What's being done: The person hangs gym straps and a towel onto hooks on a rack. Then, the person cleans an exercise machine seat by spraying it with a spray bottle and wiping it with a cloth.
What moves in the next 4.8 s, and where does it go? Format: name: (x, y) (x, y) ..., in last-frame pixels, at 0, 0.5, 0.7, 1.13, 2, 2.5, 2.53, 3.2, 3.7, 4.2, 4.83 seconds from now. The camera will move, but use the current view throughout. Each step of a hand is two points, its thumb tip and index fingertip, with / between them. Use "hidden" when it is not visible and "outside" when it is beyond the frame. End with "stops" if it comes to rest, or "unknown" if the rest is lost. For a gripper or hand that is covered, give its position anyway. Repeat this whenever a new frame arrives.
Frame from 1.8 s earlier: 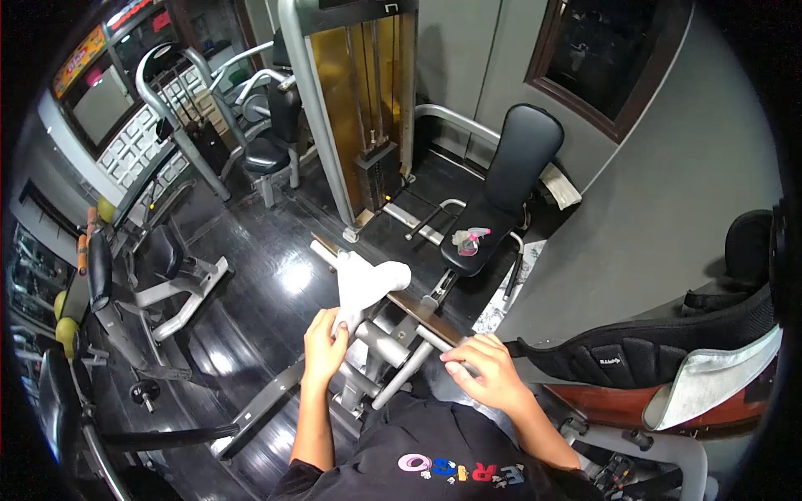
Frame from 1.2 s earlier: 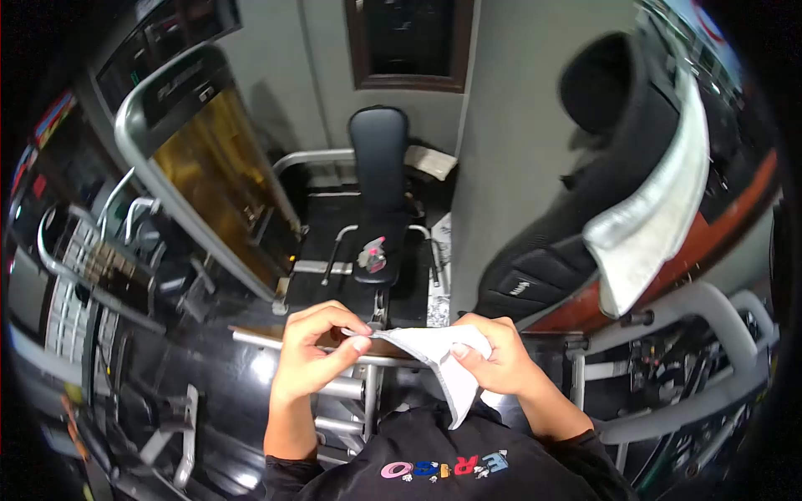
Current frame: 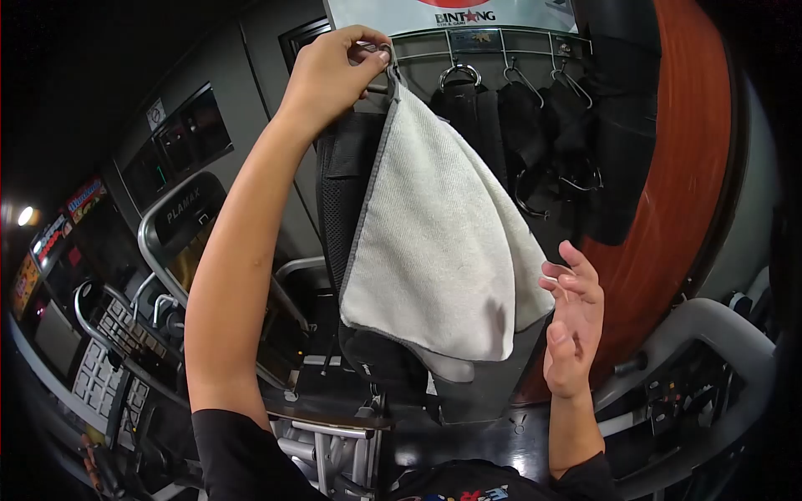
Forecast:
white towel with gray trim: (429, 238) (425, 252) (433, 274) (433, 274) (433, 274) (433, 274) (433, 274) hidden hidden hidden hidden
left hand: (389, 57)/(386, 46) (404, 84)/(394, 72) (388, 136)/(384, 125) (368, 389)/(396, 372) (286, 461)/(300, 465) outside outside (283, 500)/outside (249, 484)/(252, 483) outside/(237, 500) (213, 488)/(217, 486)
right hand: (554, 334)/(566, 275) (544, 325)/(543, 288) (531, 341)/(531, 316) (401, 454)/(362, 416) (293, 442)/(292, 434) (283, 419)/(281, 413) (283, 419)/(281, 413) (280, 420)/(280, 410) (257, 413)/(263, 405) (260, 413)/(269, 408) (259, 413)/(269, 409)

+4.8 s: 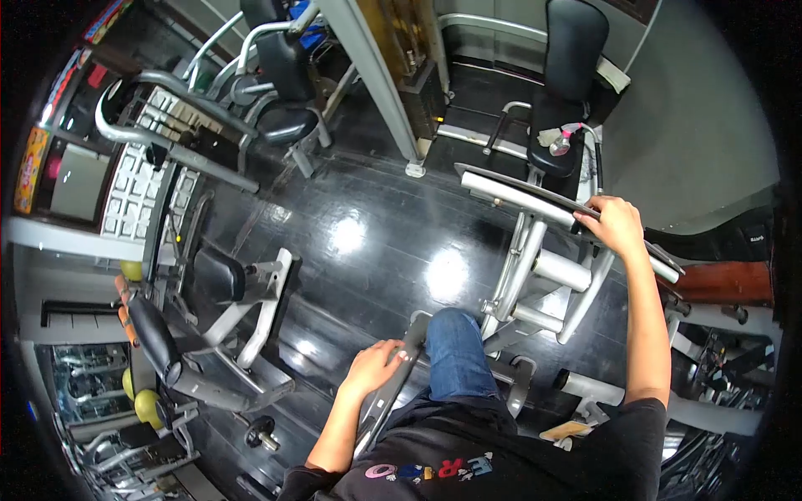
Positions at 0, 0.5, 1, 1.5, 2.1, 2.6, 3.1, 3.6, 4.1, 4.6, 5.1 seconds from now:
left hand: (404, 354)/(401, 344) (408, 245)/(410, 237) (392, 163)/(393, 163) (309, 214)/(310, 215) (431, 118)/(433, 123) (438, 107)/(433, 112) (461, 103)/(456, 108) (453, 103)/(448, 106) (462, 107)/(458, 109) (541, 122)/(545, 123) (554, 139)/(563, 138)
right hand: (580, 216)/(592, 212) (577, 217)/(595, 212) (591, 173)/(591, 185) (586, 156)/(585, 186) (587, 160)/(593, 181) (592, 165)/(599, 181) (597, 172)/(608, 189) (592, 182)/(604, 203) (568, 191)/(574, 201) (549, 134)/(568, 153) (541, 155)/(557, 166)

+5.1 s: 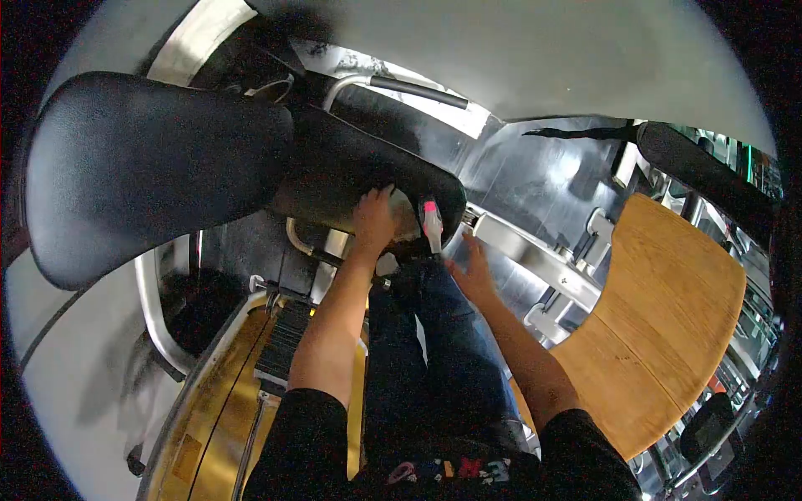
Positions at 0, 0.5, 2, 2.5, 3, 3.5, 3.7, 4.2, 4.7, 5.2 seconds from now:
small gray cleaning cloth: (401, 215) (386, 276) (329, 298) (346, 343) (354, 356) (320, 355) (320, 366) (331, 314) (306, 304) (322, 302)
left hand: (397, 213)/(389, 185) (390, 284)/(387, 264) (349, 327)/(312, 293) (295, 363)/(304, 363) (287, 345)/(339, 325) (269, 377)/(297, 332) (253, 378)/(285, 342) (307, 333)/(300, 316) (321, 345)/(300, 324) (259, 355)/(273, 341)
right hand: (448, 263)/(466, 233) (383, 307)/(384, 267) (341, 329)/(329, 290) (380, 332)/(359, 303) (378, 302)/(371, 269) (343, 329)/(329, 299) (336, 319)/(322, 306) (335, 304)/(337, 288) (317, 318)/(305, 308) (352, 297)/(346, 298)

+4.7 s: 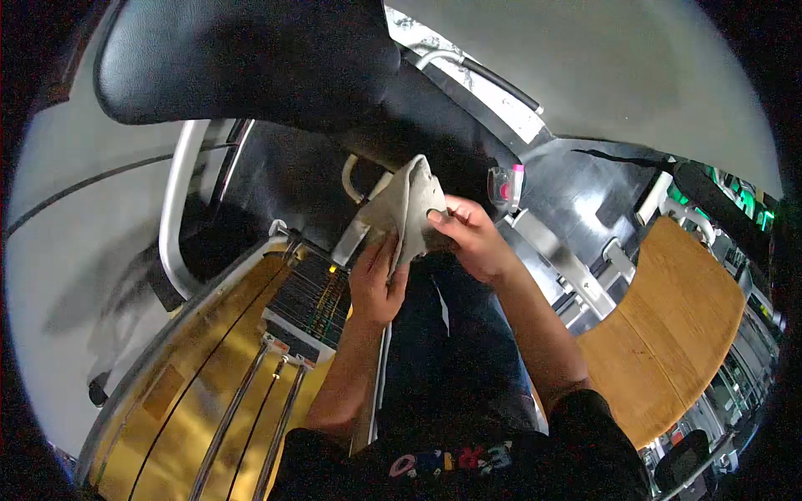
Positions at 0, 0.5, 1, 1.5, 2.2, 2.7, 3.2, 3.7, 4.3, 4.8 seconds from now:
small gray cleaning cloth: (405, 210) (417, 215) (395, 221) (402, 264) (418, 285) (423, 249) (433, 247) (443, 277) (438, 280) (451, 261)
left hand: (405, 259)/(393, 230) (321, 262)/(337, 253) (401, 270)/(389, 236) (366, 280)/(379, 262) (357, 274)/(409, 268) (401, 269)/(387, 246) (411, 287)/(413, 265) (388, 270)/(400, 251) (390, 229)/(456, 221) (384, 231)/(458, 215)
right hand: (429, 217)/(411, 209) (467, 206)/(457, 209) (413, 273)/(406, 234) (439, 255)/(433, 253) (439, 271)/(429, 262) (449, 267)/(457, 235) (463, 280)/(461, 258) (465, 266)/(459, 255) (483, 274)/(485, 226) (483, 260)/(498, 223)

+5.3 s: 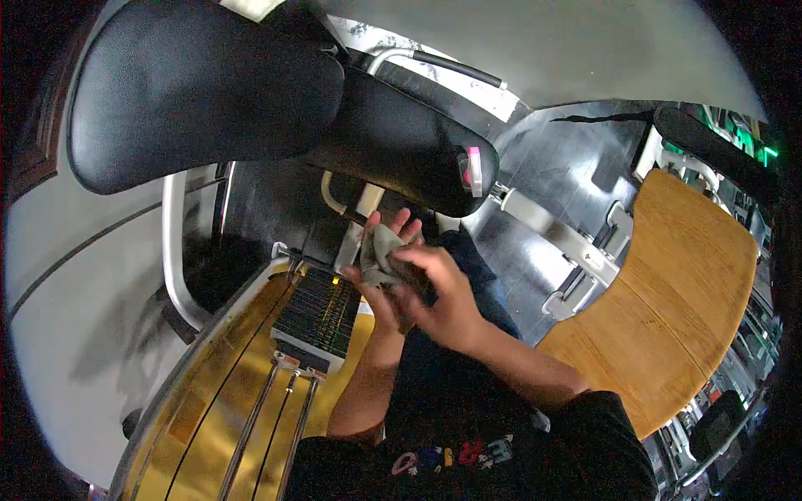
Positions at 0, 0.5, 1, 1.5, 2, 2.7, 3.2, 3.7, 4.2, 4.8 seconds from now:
small gray cleaning cloth: (385, 257) (420, 255) (454, 239) (489, 230) (511, 246) (523, 245) (511, 241) (433, 261) (386, 253) (349, 118)
clear spray bottle with pink nozzle: (470, 170) (470, 170) (470, 170) (470, 170) (470, 170) (472, 172) (386, 214) (295, 296) (296, 297) (191, 279)
left hand: (335, 266)/(375, 210) (412, 251)/(392, 222) (451, 261)/(423, 233) (470, 292)/(453, 283) (516, 254)/(504, 231) (491, 175)/(476, 154) (369, 192)/(374, 176) (260, 289)/(292, 266) (293, 270)/(281, 266) (160, 249)/(175, 248)
right hand: (399, 293)/(395, 257) (449, 240)/(443, 219) (467, 231)/(469, 211) (510, 215)/(511, 201) (533, 235)/(472, 227) (518, 234)/(513, 225) (501, 236)/(499, 225) (418, 260)/(425, 243) (371, 259)/(374, 240) (330, 116)/(344, 100)

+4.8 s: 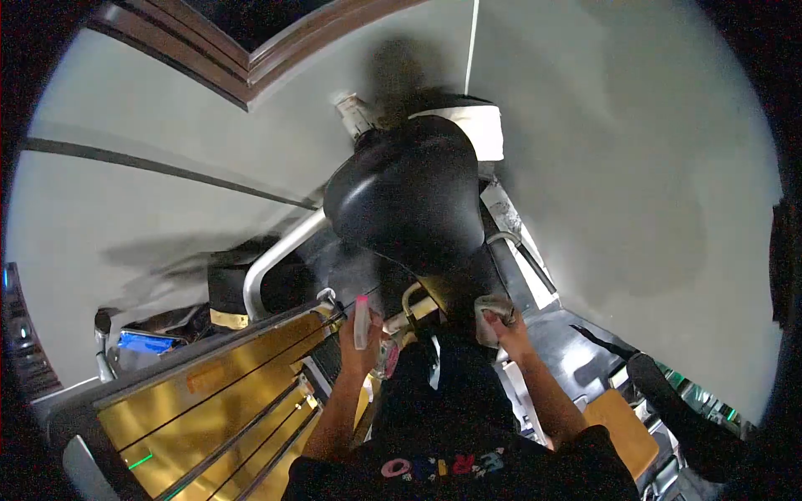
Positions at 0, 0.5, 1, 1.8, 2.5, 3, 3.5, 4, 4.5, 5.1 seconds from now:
small gray cleaning cloth: (493, 317) (502, 317) (503, 294) (513, 348) (520, 354) (516, 340) (471, 292) (422, 269) (419, 281) (421, 291)
clear spray bottle with pink nozzle: (375, 341) (362, 377) (301, 292) (320, 327) (343, 404) (338, 365) (299, 285) (299, 221) (292, 217) (300, 275)
left hand: (373, 316)/(374, 317) (356, 350)/(357, 344) (316, 247)/(319, 258) (338, 284)/(343, 282) (344, 369)/(346, 367) (342, 319)/(348, 318) (317, 238)/(325, 242) (339, 178)/(350, 175) (330, 182)/(341, 181) (309, 241)/(317, 248)
right hand: (489, 314)/(493, 301) (494, 317)/(495, 301) (496, 292)/(505, 280) (500, 356)/(507, 337) (512, 363)/(517, 345) (509, 348)/(512, 331) (457, 299)/(463, 279) (410, 270)/(423, 258) (408, 279)/(420, 271) (409, 295)/(424, 280)

